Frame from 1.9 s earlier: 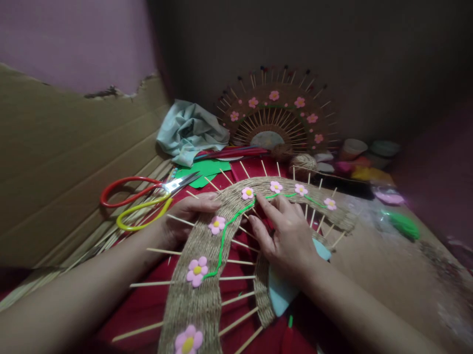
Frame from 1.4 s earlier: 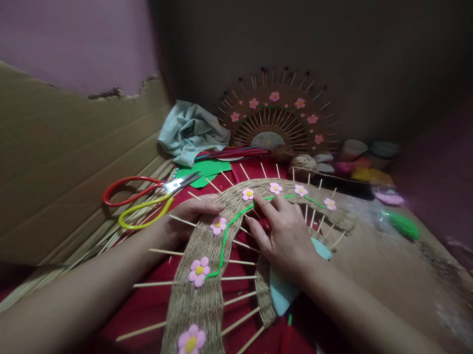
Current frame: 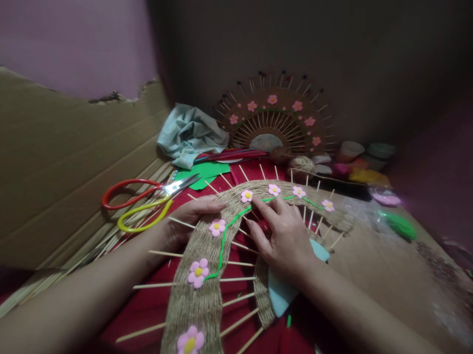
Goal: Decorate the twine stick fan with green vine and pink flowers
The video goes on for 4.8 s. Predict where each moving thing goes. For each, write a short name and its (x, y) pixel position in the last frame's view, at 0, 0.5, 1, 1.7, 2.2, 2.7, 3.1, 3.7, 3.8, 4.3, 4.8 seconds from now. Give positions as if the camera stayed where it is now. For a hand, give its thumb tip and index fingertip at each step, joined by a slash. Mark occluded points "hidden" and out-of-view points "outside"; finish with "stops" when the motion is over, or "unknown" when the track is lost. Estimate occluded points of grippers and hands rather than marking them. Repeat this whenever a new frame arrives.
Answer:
twine stick fan with pink flowers and green vine: (231, 224) (232, 224) (231, 225) (233, 223) (242, 219) (246, 217) (256, 227) (267, 229) (268, 235) (285, 259) (285, 259)
green clay in clear plastic bag: (399, 224) (399, 224) (399, 224) (399, 224) (399, 224) (399, 224) (399, 224) (399, 224) (399, 224) (399, 224) (368, 244)
left hand: (228, 206)/(245, 206) (228, 207)/(248, 205) (227, 207)/(244, 210) (224, 204)/(241, 204) (224, 199)/(241, 197) (218, 184)/(228, 187) (205, 176)/(214, 176) (200, 179)/(206, 174) (189, 169)/(198, 164) outside (296, 348)/(292, 347)
right hand: (252, 220)/(252, 197) (259, 217)/(259, 197) (255, 220)/(257, 196) (250, 224)/(249, 203) (250, 228)/(248, 223) (240, 319)/(219, 251) (235, 318)/(222, 262) (236, 293)/(226, 252) (243, 295)/(231, 246) (409, 209)/(403, 207) unknown

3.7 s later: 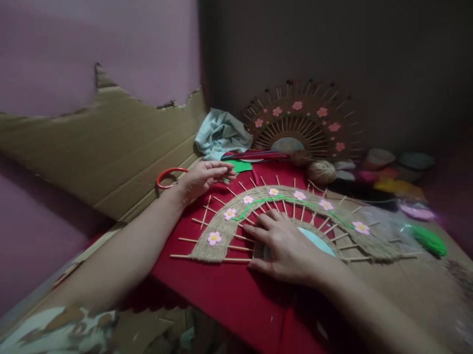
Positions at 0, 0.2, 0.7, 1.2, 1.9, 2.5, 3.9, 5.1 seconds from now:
twine stick fan with pink flowers and green vine: (281, 218) (281, 221) (289, 233) stops
green clay in clear plastic bag: (426, 239) (426, 239) (426, 239) (385, 249) (297, 271) (301, 290) (302, 299) (305, 299)
left hand: (227, 171)/(232, 167) (222, 161)/(228, 158) (311, 337)/outside (297, 307)/(294, 311) (280, 295)/(271, 272) (277, 291)/(278, 278) (290, 295)/(300, 304) (299, 300)/(306, 310)
right hand: (250, 266)/(244, 233) (256, 265)/(249, 227) (432, 219)/(427, 216) unknown

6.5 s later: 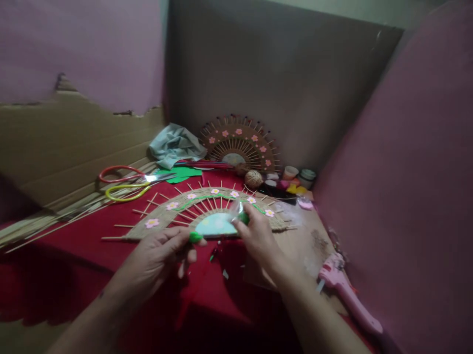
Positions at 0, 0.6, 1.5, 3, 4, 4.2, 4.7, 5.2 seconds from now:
green clay in clear plastic bag: (241, 214) (299, 205) (303, 211) stops
small piece of green clay: (195, 237) (206, 239) (237, 219) hidden (251, 208) (255, 210) (271, 196) (267, 220)
left hand: (194, 234)/(199, 243) (209, 240)/(210, 234) (234, 230)/(235, 220) (263, 293)/(252, 287) (258, 279)/(244, 280) (257, 278)/(249, 277) (259, 283)/(248, 286) (258, 288)/(248, 292)
right hand: (236, 219)/(236, 213) (297, 201)/(301, 198) (240, 216)/(240, 214) (248, 206)/(249, 207) (253, 203)/(247, 203) (259, 203)/(252, 208) (273, 198)/(274, 196) (271, 242)/(264, 237)

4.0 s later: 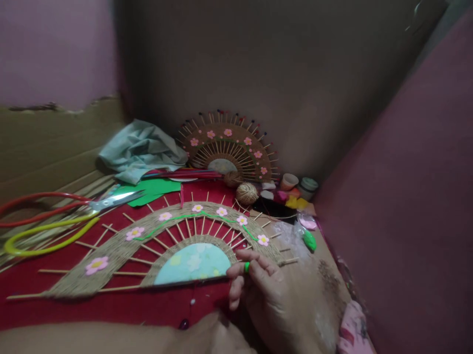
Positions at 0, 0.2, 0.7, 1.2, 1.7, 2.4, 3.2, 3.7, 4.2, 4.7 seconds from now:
small piece of green clay: (247, 267) (253, 270) (281, 261) (273, 288) (267, 311) stops
right hand: (250, 259)/(241, 255) (259, 258)/(248, 264) (284, 263)/(284, 255) (276, 311)/(266, 301) (295, 316)/(281, 288) outside/(289, 305) (299, 335)/(283, 313) (303, 331)/(294, 327) (301, 288)/(297, 288) outside

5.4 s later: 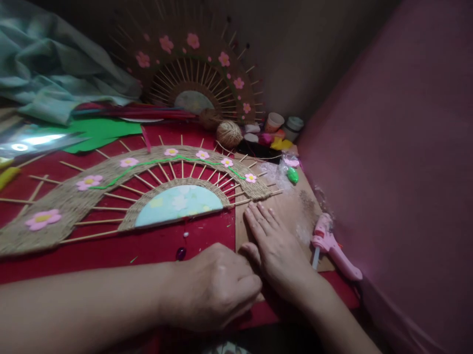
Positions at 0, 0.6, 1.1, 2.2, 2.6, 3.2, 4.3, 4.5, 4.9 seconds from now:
left hand: (260, 293)/(246, 302) (263, 300)/(251, 307) (260, 297)/(247, 305) (263, 295)/(247, 303) (263, 297)/(252, 302) (257, 244)/(259, 235) (263, 260)/(259, 217) (260, 251)/(256, 211) (261, 250)/(259, 213)
right hand: (247, 246)/(246, 216) (248, 257)/(248, 221) (255, 253)/(261, 218) (274, 259)/(257, 233) (254, 260)/(247, 229) (267, 238)/(268, 210) (252, 251)/(262, 218) (246, 246)/(255, 212) (237, 262)/(251, 222)

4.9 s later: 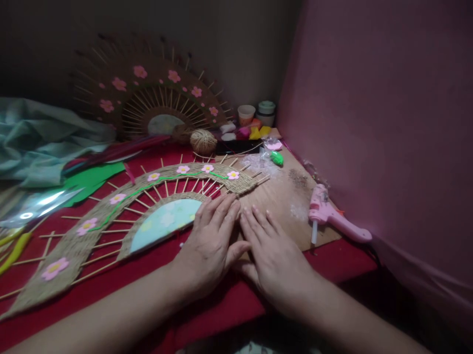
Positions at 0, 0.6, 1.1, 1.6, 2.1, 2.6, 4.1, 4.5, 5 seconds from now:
small piece of green clay: hidden hidden (246, 213) (253, 215) (249, 214) (245, 214) (249, 228) hidden hidden
left hand: (248, 242)/(241, 207) (244, 238)/(243, 207) (244, 240)/(241, 208) (251, 238)/(244, 206) (248, 237)/(242, 206) (245, 238)/(243, 207) (262, 273)/(247, 220) (272, 308)/(262, 233) (276, 322)/(265, 235)
right hand: (233, 260)/(240, 218) (226, 273)/(237, 223) (238, 248)/(247, 207) (243, 246)/(252, 205) (235, 263)/(245, 216) (234, 271)/(239, 221) (243, 271)/(256, 219) (249, 289)/(257, 234) (241, 288)/(249, 230)

